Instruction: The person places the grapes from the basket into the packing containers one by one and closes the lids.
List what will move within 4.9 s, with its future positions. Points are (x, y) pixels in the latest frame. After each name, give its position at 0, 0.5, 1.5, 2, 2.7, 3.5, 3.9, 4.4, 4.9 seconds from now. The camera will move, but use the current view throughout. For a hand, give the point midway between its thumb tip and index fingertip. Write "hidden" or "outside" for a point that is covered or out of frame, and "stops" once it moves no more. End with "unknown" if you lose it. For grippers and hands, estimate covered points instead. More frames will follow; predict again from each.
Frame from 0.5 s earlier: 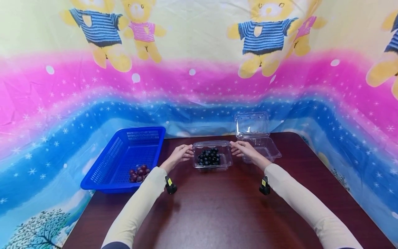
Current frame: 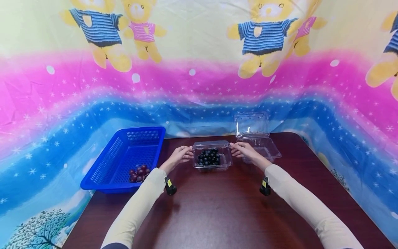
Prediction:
left hand: (194, 149) (194, 150) (194, 153) (194, 153) (194, 155) (194, 157) stops
right hand: (233, 146) (234, 148) (233, 152) (233, 152) (233, 154) stops

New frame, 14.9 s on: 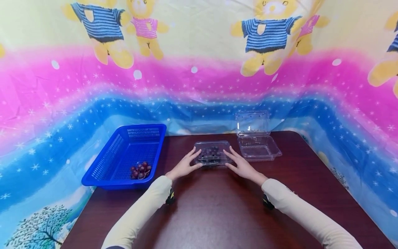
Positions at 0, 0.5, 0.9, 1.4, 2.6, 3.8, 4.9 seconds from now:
clear plastic clamshell container with dark grapes: (212, 154) (212, 153) (212, 153) (211, 151) (211, 148) (210, 144) (210, 141)
left hand: (203, 158) (203, 158) (203, 156) (202, 154) (203, 151) (202, 147) (202, 144)
right hand: (227, 158) (227, 158) (226, 157) (226, 155) (225, 152) (225, 147) (224, 143)

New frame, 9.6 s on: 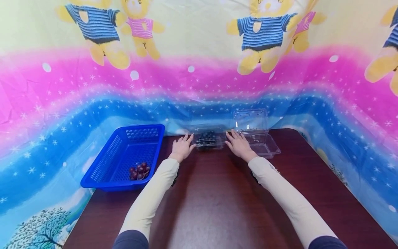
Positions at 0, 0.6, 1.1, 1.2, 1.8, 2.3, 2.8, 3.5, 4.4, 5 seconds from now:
right hand: (228, 137) (230, 137) (232, 137) (233, 137) (239, 137) (241, 137) (243, 137) (248, 137) (254, 136) (260, 137)

